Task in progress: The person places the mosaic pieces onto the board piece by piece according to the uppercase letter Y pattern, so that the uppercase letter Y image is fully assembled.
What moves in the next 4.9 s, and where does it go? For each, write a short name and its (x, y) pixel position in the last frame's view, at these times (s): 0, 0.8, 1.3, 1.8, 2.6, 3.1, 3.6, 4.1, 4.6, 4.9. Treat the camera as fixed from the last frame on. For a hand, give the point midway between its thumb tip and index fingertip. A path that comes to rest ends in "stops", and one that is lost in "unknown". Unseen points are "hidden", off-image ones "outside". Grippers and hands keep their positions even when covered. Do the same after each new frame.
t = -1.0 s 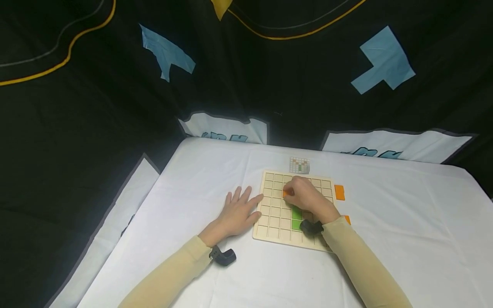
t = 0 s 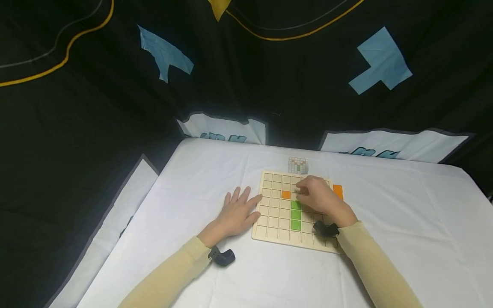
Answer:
orange square mosaic tile: (344, 219) (344, 219) (344, 219) (342, 219) (342, 220) (341, 219) (341, 217) (340, 214) (329, 205) (322, 201)
right hand: (291, 192) (328, 204) (336, 213) (334, 218) (333, 219) (332, 219) (332, 217) (331, 213) (320, 204) (313, 201)

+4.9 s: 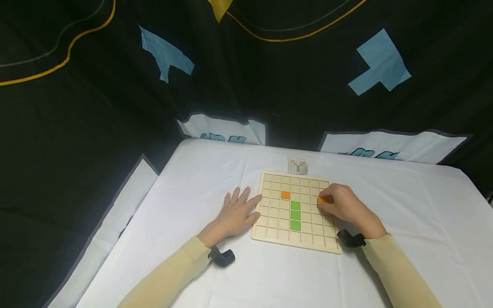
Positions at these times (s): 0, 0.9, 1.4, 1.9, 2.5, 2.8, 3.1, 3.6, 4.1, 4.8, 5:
orange square mosaic tile: (321, 201) (294, 190) (278, 181) (276, 184) stops
right hand: (312, 201) (290, 193) (272, 188) (270, 188) (270, 189) (269, 189) (270, 189) (269, 189) (270, 188) (299, 180) (313, 180)

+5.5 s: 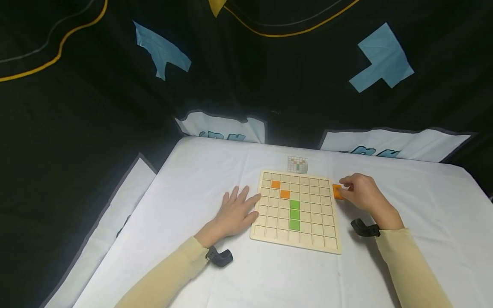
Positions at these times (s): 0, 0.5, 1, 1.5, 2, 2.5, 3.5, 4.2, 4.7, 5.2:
orange square mosaic tile: (338, 196) (338, 195) (338, 195) (338, 196) (338, 197) (337, 197) (322, 194) (306, 194) stops
right hand: (332, 187) (332, 193) (330, 194) (329, 197) (329, 197) (329, 197) (315, 194) (298, 196) stops

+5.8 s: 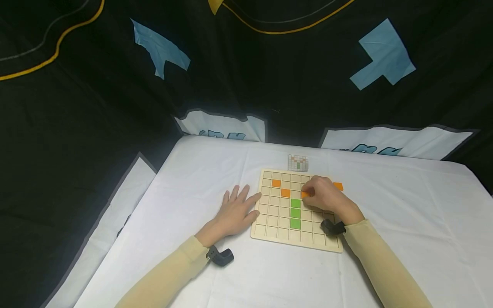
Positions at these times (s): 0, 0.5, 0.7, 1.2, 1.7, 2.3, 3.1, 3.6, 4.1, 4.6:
orange square mosaic tile: (338, 186) (338, 186) (338, 186) (338, 186) (338, 186) (337, 186) (337, 185) (337, 184) (326, 184) (317, 186)
right hand: (297, 195) (311, 185) (322, 181) (329, 184) (329, 186) (329, 186) (328, 186) (327, 184) (317, 185) (308, 187)

